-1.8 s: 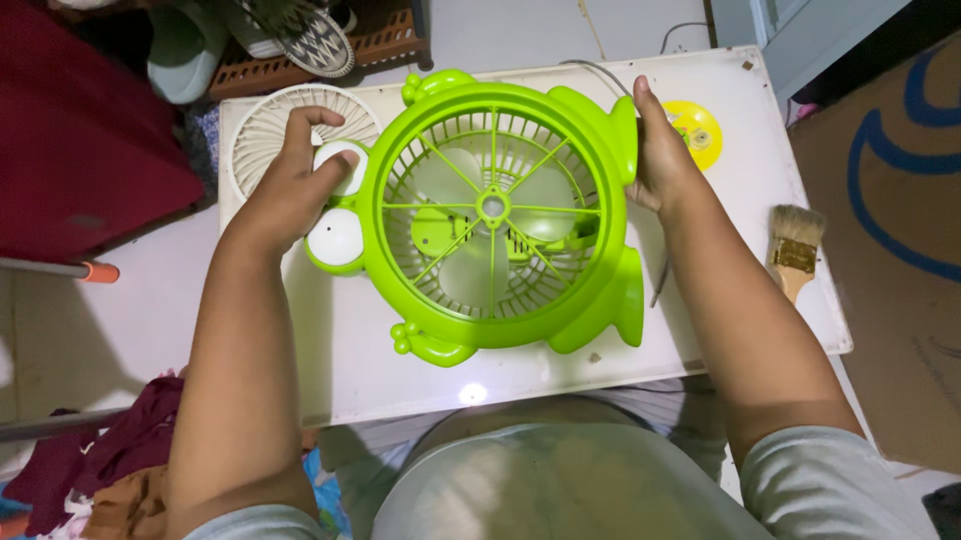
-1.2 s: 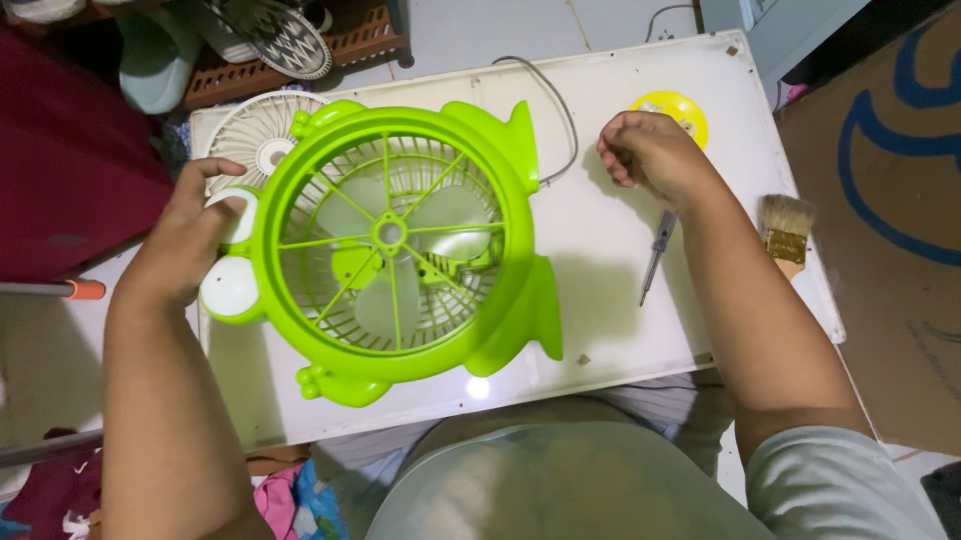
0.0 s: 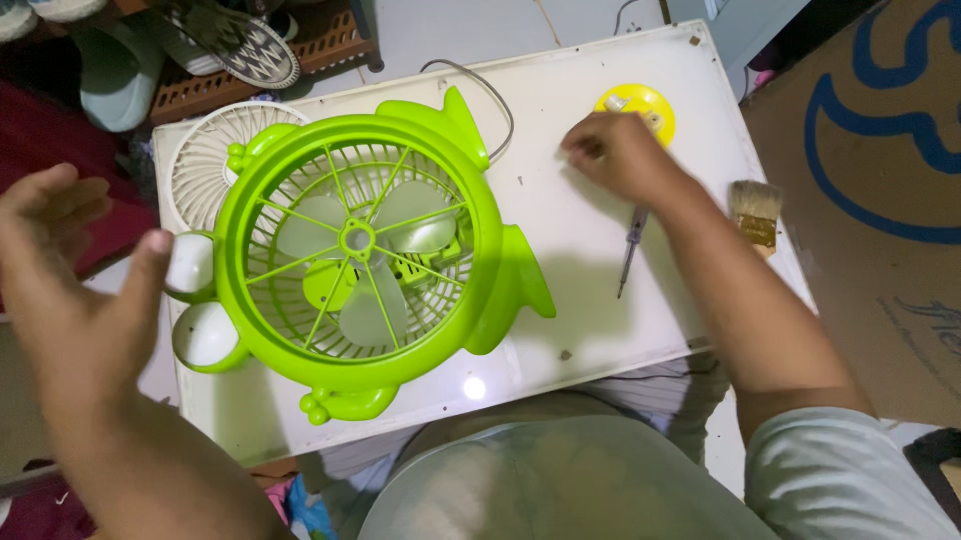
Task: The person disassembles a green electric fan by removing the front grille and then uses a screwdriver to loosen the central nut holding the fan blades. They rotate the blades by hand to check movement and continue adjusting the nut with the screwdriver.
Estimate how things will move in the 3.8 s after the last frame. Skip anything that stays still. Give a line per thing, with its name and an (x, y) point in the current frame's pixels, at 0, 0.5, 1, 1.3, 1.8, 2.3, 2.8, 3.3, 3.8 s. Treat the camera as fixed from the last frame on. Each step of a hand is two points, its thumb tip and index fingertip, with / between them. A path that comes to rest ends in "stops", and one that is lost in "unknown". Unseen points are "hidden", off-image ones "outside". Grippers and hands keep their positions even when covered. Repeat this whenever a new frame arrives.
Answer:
green frog-shaped front grille with white eyes: (357, 243) (350, 243) (347, 247) (354, 243) (356, 238) (363, 238) (367, 240) (364, 237) (395, 240)
green fan body with rear grille: (371, 261) (364, 258) (362, 261) (368, 260) (367, 257) (369, 257) (373, 259) (371, 256) (392, 263)
translucent three-blade fan propeller: (365, 251) (358, 249) (356, 253) (362, 251) (364, 248) (368, 250) (370, 251) (368, 248) (391, 255)
left hand: (169, 237)/(81, 196) (460, 366)/(427, 262) (452, 365)/(416, 272) (441, 347)/(415, 269) (371, 356)/(353, 326) (367, 386)/(343, 333) (315, 375)/(276, 320) (253, 190)/(222, 136) (245, 275)/(206, 221)
right hand: (574, 162)/(569, 147) (528, 178)/(530, 176) (545, 189)/(545, 192) (555, 190)/(555, 190) (557, 192)/(557, 191) (648, 133)/(651, 137) (635, 132)/(641, 127) (455, 449)/(429, 410) (549, 311)/(541, 306)

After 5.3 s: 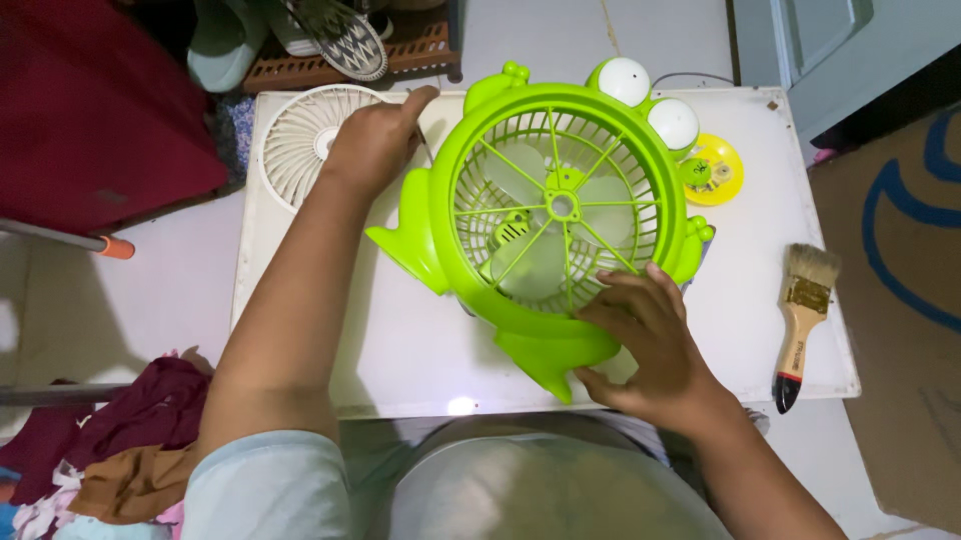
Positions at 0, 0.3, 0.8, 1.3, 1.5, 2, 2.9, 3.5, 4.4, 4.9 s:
green frog-shaped front grille with white eyes: (562, 208) (564, 206) (566, 212) (553, 217) (550, 215) (543, 216) (547, 201) (545, 203) (555, 221) (573, 209)
gray fan power cord: (422, 139) (411, 133) (418, 154) (389, 175) stops
left hand: (406, 133)/(431, 93) (405, 147)/(432, 98) (407, 237)/(417, 176) (407, 304)/(391, 233) (440, 343)/(393, 247) (471, 379)/(402, 260) (462, 364)/(385, 238) (450, 301)/(429, 242) (463, 318)/(442, 244) (545, 318)/(539, 235)
right hand: (581, 374)/(581, 314) (589, 375)/(589, 313) (620, 363)/(615, 308) (628, 279)/(634, 252) (585, 316)/(591, 270) (537, 363)/(517, 311) (553, 319)/(564, 287) (551, 318)/(564, 295) (533, 328)/(531, 290) (609, 280)/(618, 268)

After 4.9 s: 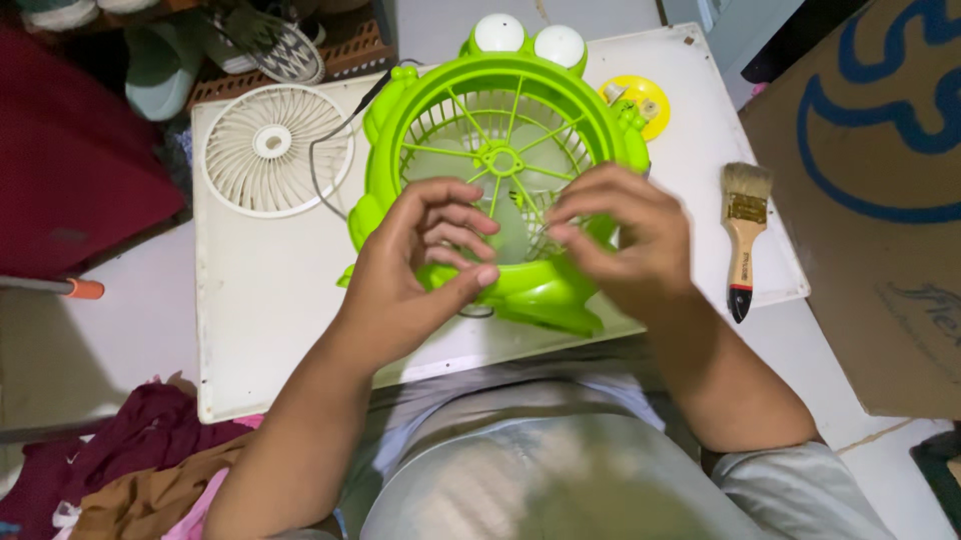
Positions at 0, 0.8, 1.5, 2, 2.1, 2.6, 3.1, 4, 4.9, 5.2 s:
green frog-shaped front grille with white eyes: (503, 165) (509, 164) (483, 160) (309, 85) (212, 79) (102, 158) (156, 199) (275, 194) (278, 191) (279, 179)
green fan body with rear grille: (500, 183) (500, 183) (484, 195) (488, 206) (489, 206) (525, 199) (531, 196) (518, 207) (492, 209) (492, 209)
translucent three-blade fan propeller: (500, 180) (500, 180) (482, 189) (491, 189) (493, 189) (532, 189) (534, 189) (523, 196) (492, 201) (492, 201)
left hand: (495, 277)/(475, 197) (456, 323)/(463, 232) (464, 310)/(490, 239) (338, 285)/(307, 187) (285, 268)/(239, 170) (205, 262)/(171, 200) (236, 288)/(211, 229) (317, 285)/(313, 233) (330, 280)/(310, 221) (328, 246)/(297, 198)
right hand: (556, 232)/(560, 218) (667, 103)/(667, 96) (650, 147)/(625, 135) (631, 164)/(624, 146) (615, 175)/(621, 147) (653, 160)/(655, 129) (655, 163)/(658, 131) (639, 160)/(642, 128) (704, 156)/(715, 143) (646, 216)/(665, 180)

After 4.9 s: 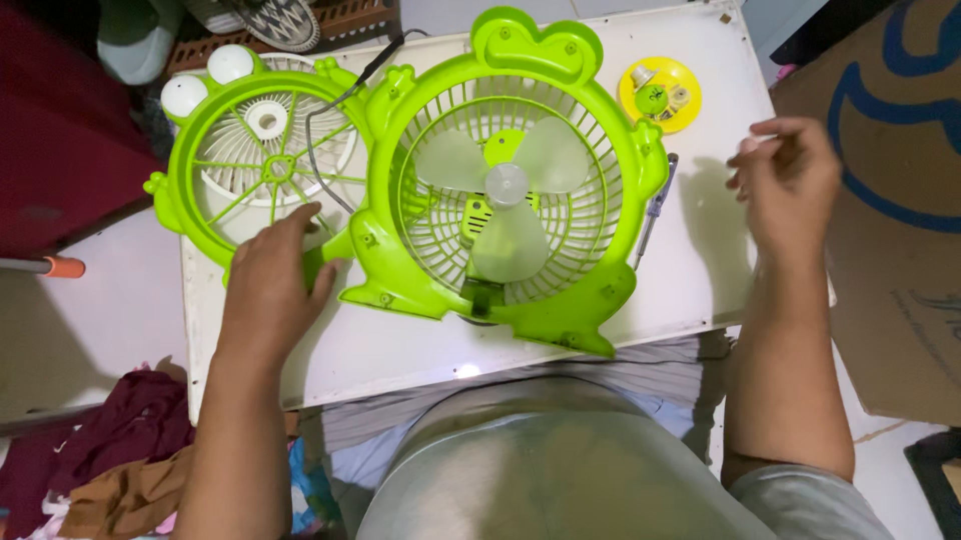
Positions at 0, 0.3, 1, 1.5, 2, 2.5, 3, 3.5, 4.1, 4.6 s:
clear tester screwdriver with brass cap: (655, 207) (655, 207) (800, 154) (590, 185) (587, 185) (577, 205) (559, 196) (548, 191) (556, 210) (554, 206)
left hand: (334, 265)/(312, 203) (331, 233)/(297, 180) (476, 307)/(455, 227) (526, 277)/(494, 162) (523, 278)/(487, 166) (522, 280)/(491, 171) (517, 274)/(485, 175) (524, 273)/(487, 181) (491, 262)/(483, 182) (539, 216)/(524, 133)
right hand: (741, 139)/(753, 124) (669, 201)/(692, 162) (825, 160)/(865, 113) (599, 189)/(632, 133) (591, 197)/(629, 150) (573, 220)/(593, 176) (540, 212)/(545, 166) (520, 198)/(556, 153) (526, 213)/(564, 185) (528, 209)/(561, 190)

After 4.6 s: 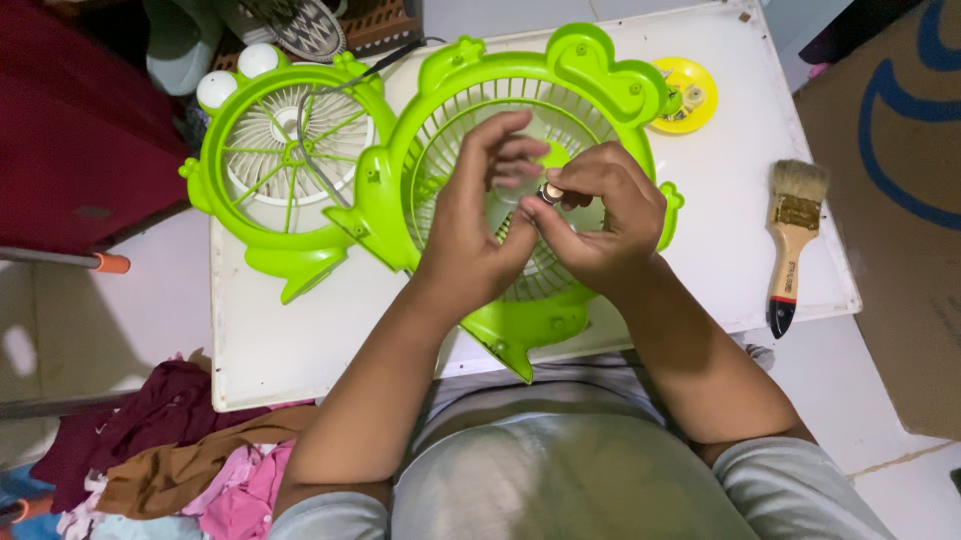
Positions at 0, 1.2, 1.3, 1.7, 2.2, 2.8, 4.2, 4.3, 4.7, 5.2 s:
clear tester screwdriver with brass cap: (548, 193) (554, 182) (554, 183) (549, 190) (545, 191) (540, 179) (524, 193) (526, 182) (529, 173) (533, 178)
left hand: (536, 205)/(519, 122) (533, 212)/(539, 137) (529, 213)/(536, 141) (528, 217)/(535, 149) (529, 210)/(519, 160) (524, 208)/(517, 143) (532, 216)/(536, 173) (530, 213)/(534, 150) (528, 205)/(538, 127) (528, 207)/(535, 139)
right hand: (526, 198)/(556, 179) (530, 190)/(564, 168) (532, 191)/(562, 171) (527, 199)/(551, 174) (527, 208)/(546, 178) (521, 192)/(543, 156) (511, 209)/(535, 169) (519, 198)/(540, 161) (525, 192)/(538, 145) (532, 199)/(553, 139)

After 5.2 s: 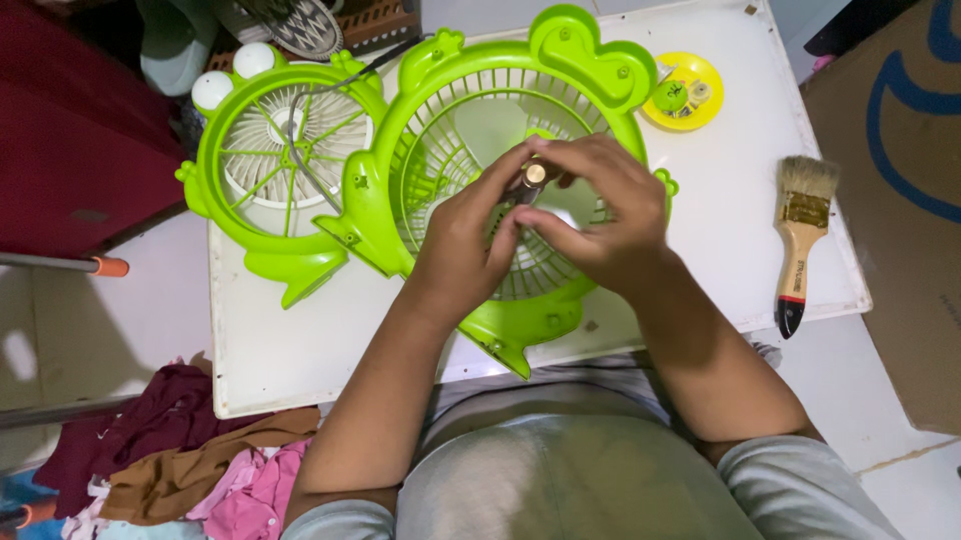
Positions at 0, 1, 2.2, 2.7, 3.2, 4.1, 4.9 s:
clear tester screwdriver with brass cap: (527, 183) (520, 191) hidden (527, 166) (520, 164) (539, 208) (521, 189)
left hand: (523, 212)/(529, 143) (533, 209)/(539, 143) (536, 219)/(516, 184) (528, 182)/(556, 134) (548, 182)/(556, 138) (495, 202)/(551, 159) (558, 204)/(550, 144)
right hand: (527, 204)/(547, 144) (659, 86)/(649, 55) (660, 98)/(654, 65) stops

